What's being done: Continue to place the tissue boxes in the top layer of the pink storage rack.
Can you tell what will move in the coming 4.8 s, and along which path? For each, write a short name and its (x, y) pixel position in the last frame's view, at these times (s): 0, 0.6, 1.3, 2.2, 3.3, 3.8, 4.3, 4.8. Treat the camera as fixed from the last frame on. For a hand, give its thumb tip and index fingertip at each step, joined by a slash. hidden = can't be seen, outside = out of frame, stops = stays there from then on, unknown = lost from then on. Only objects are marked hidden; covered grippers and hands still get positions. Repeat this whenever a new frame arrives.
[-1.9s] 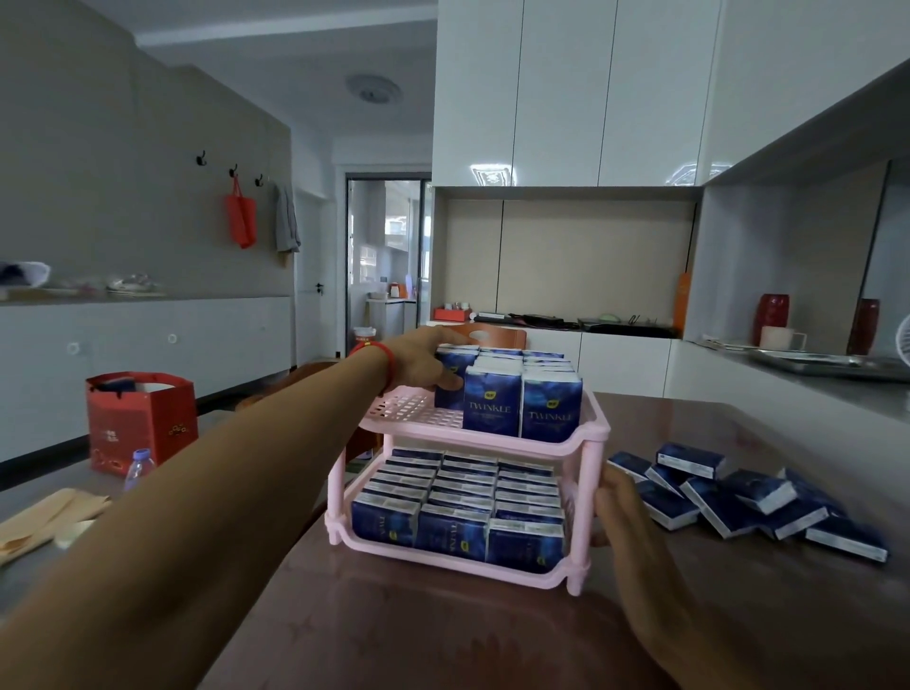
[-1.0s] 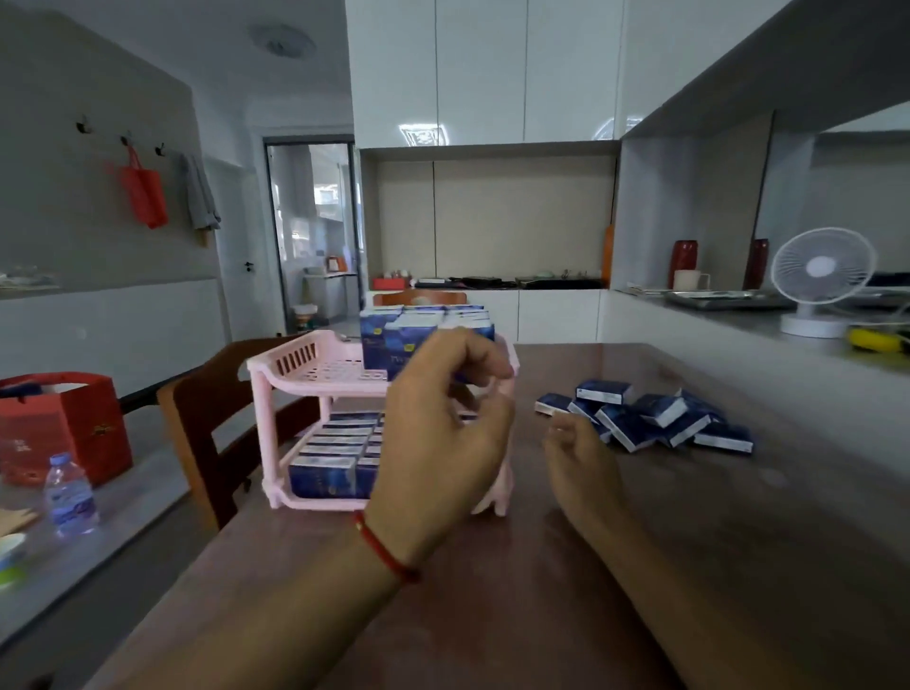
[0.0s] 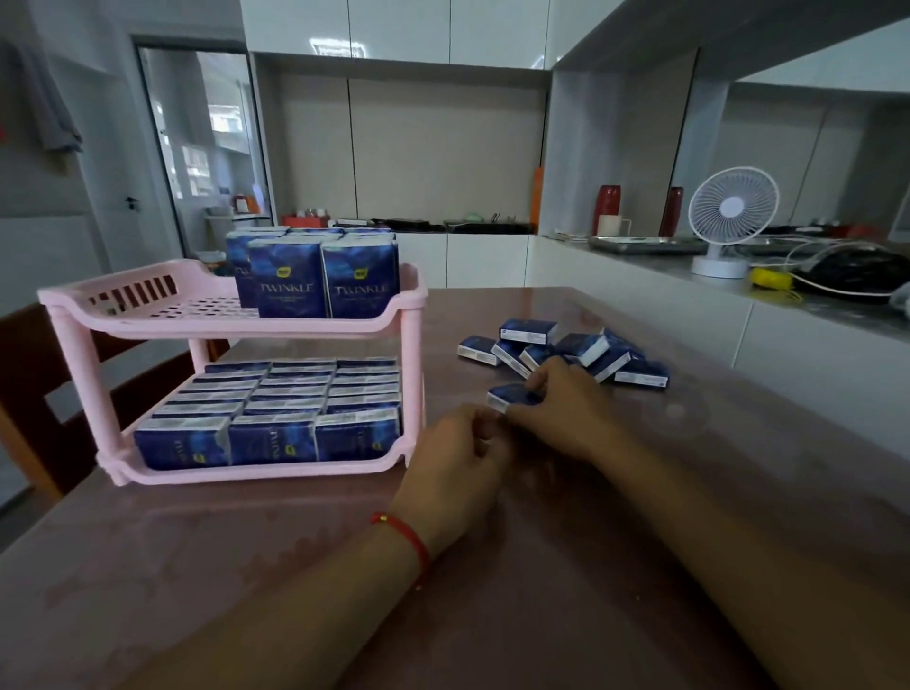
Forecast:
blue tissue pack: (512, 397) (490, 417) (491, 418) (491, 427) (165, 229) (230, 262) (250, 267) hidden
blue tissue pack: (539, 359) (542, 367) (545, 376) (513, 446) (162, 245) (228, 272) (244, 274) (238, 270)
left hand: (503, 434)/(506, 421) (505, 415)/(497, 397) (497, 416)/(502, 398) (520, 444)/(496, 401) (165, 261)/(169, 190) (226, 281)/(236, 231) (251, 302)/(247, 239) (251, 308)/(263, 248)
right hand: (498, 403)/(529, 386) (548, 395)/(550, 363) (529, 385)/(562, 355) (524, 434)/(494, 390) (402, 424)/(395, 386) (403, 425)/(392, 404) stops

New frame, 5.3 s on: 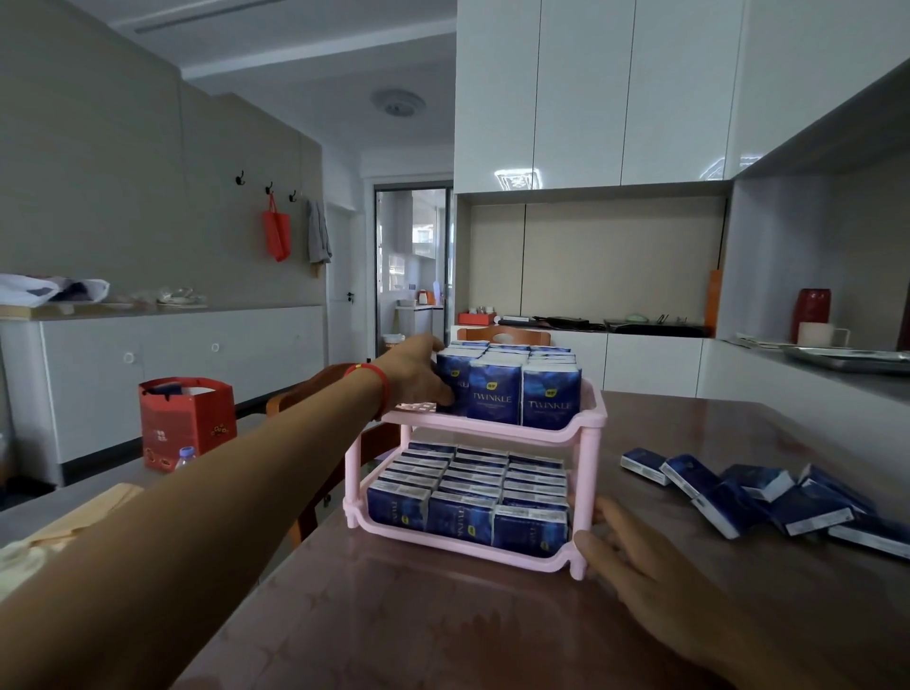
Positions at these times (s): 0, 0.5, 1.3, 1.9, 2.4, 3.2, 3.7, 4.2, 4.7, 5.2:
blue tissue pack: (728, 509) (728, 509) (729, 531) (698, 553) (709, 571) (700, 580) (697, 567) (594, 552) (429, 365) (442, 384)
blue tissue pack: (810, 508) (810, 508) (810, 508) (800, 514) (761, 526) (750, 542) (703, 593) (568, 544) (426, 369) (439, 386)
left hand: (451, 398)/(447, 351) (429, 364)/(433, 326) (687, 602)/(694, 572) (688, 554)/(673, 529) (697, 555)/(676, 526) (672, 527)/(695, 518) (713, 614)/(687, 502) (573, 564)/(562, 484) (427, 378)/(427, 333) (438, 405)/(437, 346)
right hand: (577, 527)/(562, 509) (592, 517)/(574, 502) (697, 535)/(710, 519) (803, 513)/(797, 499) (817, 522)/(811, 528) (787, 549)/(733, 507) (715, 584)/(690, 524) (684, 457)/(650, 500) (617, 505)/(603, 497) (624, 506)/(611, 492)

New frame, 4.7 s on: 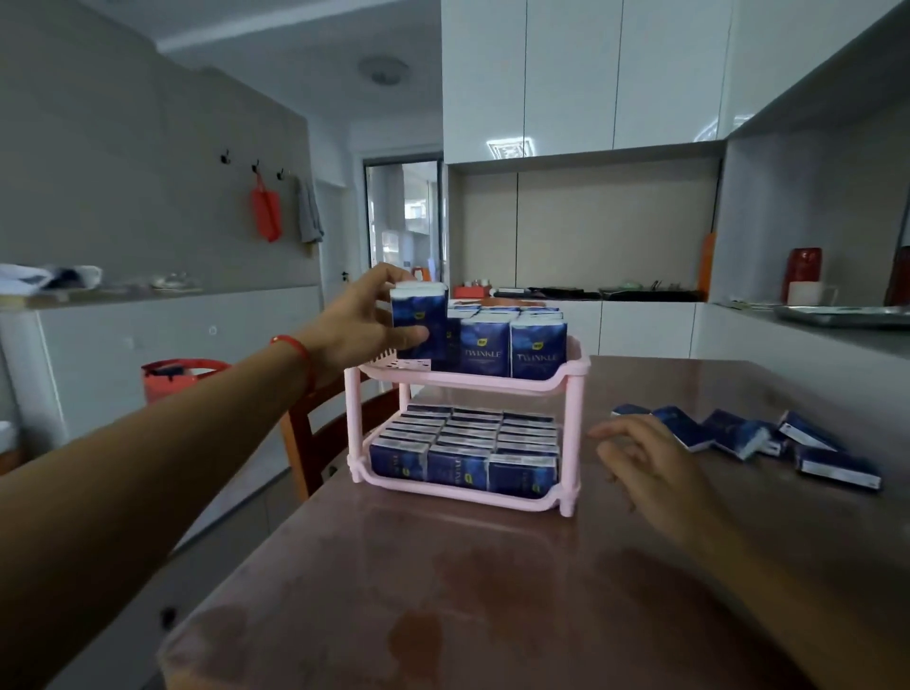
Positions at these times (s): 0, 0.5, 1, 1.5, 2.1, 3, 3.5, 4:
blue tissue pack: (419, 316) (434, 338) hidden hidden hidden hidden hidden hidden
blue tissue pack: (419, 327) (433, 345) stops
blue tissue pack: (839, 468) (839, 468) (839, 468) (839, 468) (839, 468) (814, 470) (668, 470) (644, 454)
blue tissue pack: (681, 427) (681, 427) (681, 427) (681, 427) (681, 427) (681, 427) (681, 427) (670, 409)
left hand: (421, 337)/(419, 293) (432, 363)/(430, 309) (433, 360)/(438, 333) (440, 361)/(444, 327) (605, 502)/(627, 466) (708, 508)/(708, 486) (675, 475)/(677, 463) (660, 461)/(645, 432)
right hand: (602, 447)/(588, 440) (609, 449)/(597, 437) (603, 453)/(592, 443) (599, 456)/(588, 446) (636, 462)/(633, 448) (824, 503)/(832, 465) (707, 464)/(691, 439) (655, 424)/(666, 379)

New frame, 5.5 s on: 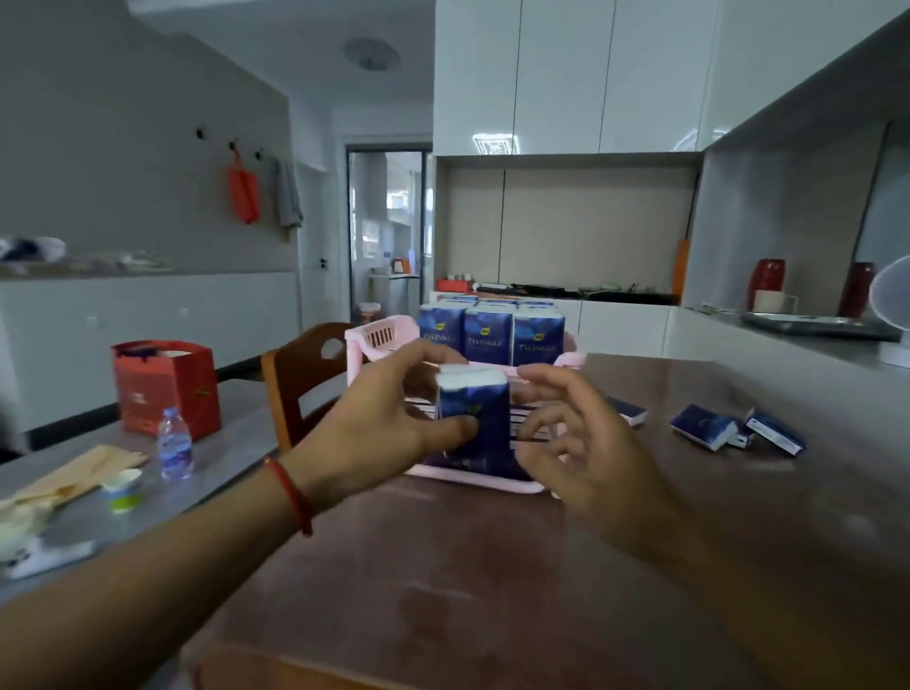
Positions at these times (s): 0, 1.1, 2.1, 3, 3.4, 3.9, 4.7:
blue tissue pack: (471, 405) (413, 301) (416, 302) hidden hidden hidden hidden
blue tissue pack: (473, 421) (419, 323) (422, 323) (427, 307) (427, 307) (427, 307) hidden
blue tissue pack: (626, 411) (626, 411) (626, 411) (626, 411) (626, 411) (613, 416) (638, 482)
left hand: (471, 425)/(467, 370) (413, 323)/(419, 300) (410, 338)/(418, 294) (568, 421)/(586, 406) (623, 522)/(643, 502) (619, 527)/(643, 506) (637, 489)/(638, 462)
right hand: (516, 446)/(518, 375) (529, 434)/(561, 371) (533, 435)/(562, 373) (632, 433)/(639, 424) (627, 440)/(630, 419) (614, 424)/(631, 413) (695, 443)/(711, 412)

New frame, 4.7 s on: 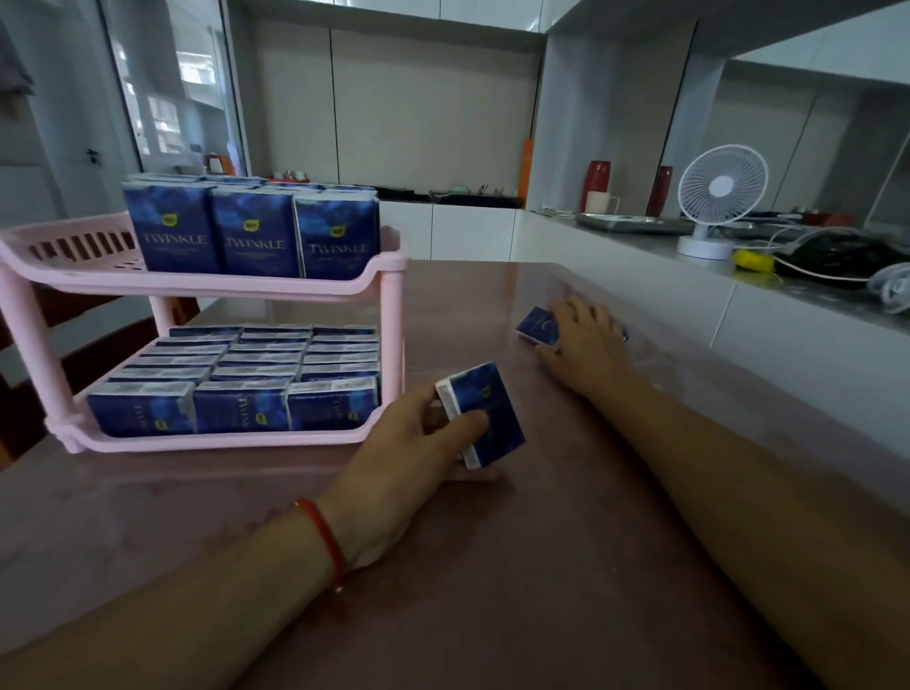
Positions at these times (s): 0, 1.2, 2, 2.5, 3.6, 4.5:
blue tissue pack: (481, 414) (479, 423) (281, 399) outside (137, 206) hidden
blue tissue pack: (540, 327) (511, 432) (305, 414) (17, 160) (137, 223) (113, 218)
left hand: (482, 418)/(483, 384) (502, 463)/(479, 398) (316, 439)/(301, 337) (13, 184)/(17, 85) (134, 252)/(149, 154) (551, 408)/(558, 380)
right hand: (540, 347)/(555, 313) (493, 426)/(492, 363) (508, 403)/(468, 402) (383, 408)/(391, 463) (396, 383)/(379, 449) (596, 360)/(614, 351)

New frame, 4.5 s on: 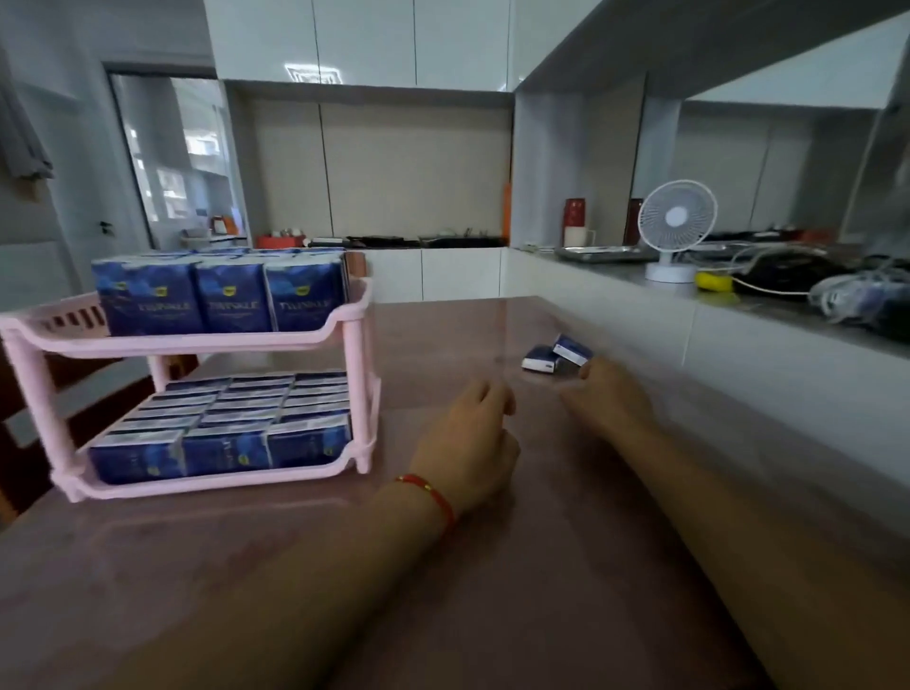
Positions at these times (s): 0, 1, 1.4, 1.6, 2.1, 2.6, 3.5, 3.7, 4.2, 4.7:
blue tissue pack: (573, 350) (512, 398) (481, 397) (474, 396) (470, 393) (476, 407) (110, 333) (25, 262) (98, 288) (100, 288)
blue tissue pack: (542, 360) (542, 360) (536, 359) (536, 361) (510, 382) (484, 426) (122, 354) (30, 286) (97, 303) (99, 301)
left hand: (510, 434)/(515, 407) (507, 396)/(494, 389) (481, 385)/(473, 376) (477, 387)/(467, 374) (472, 381)/(471, 363) (495, 450)/(478, 382) (94, 360)/(115, 297) outside/(21, 230) (73, 302)/(109, 260) (94, 325)/(82, 232)
right hand: (560, 387)/(578, 376) (535, 395)/(511, 394) (525, 370)/(535, 335) (526, 369)/(532, 365) (497, 411)/(528, 353) (485, 426)/(489, 352) (345, 412)/(330, 395) (323, 443)/(308, 427) (332, 467)/(315, 454) (353, 449)/(342, 408)

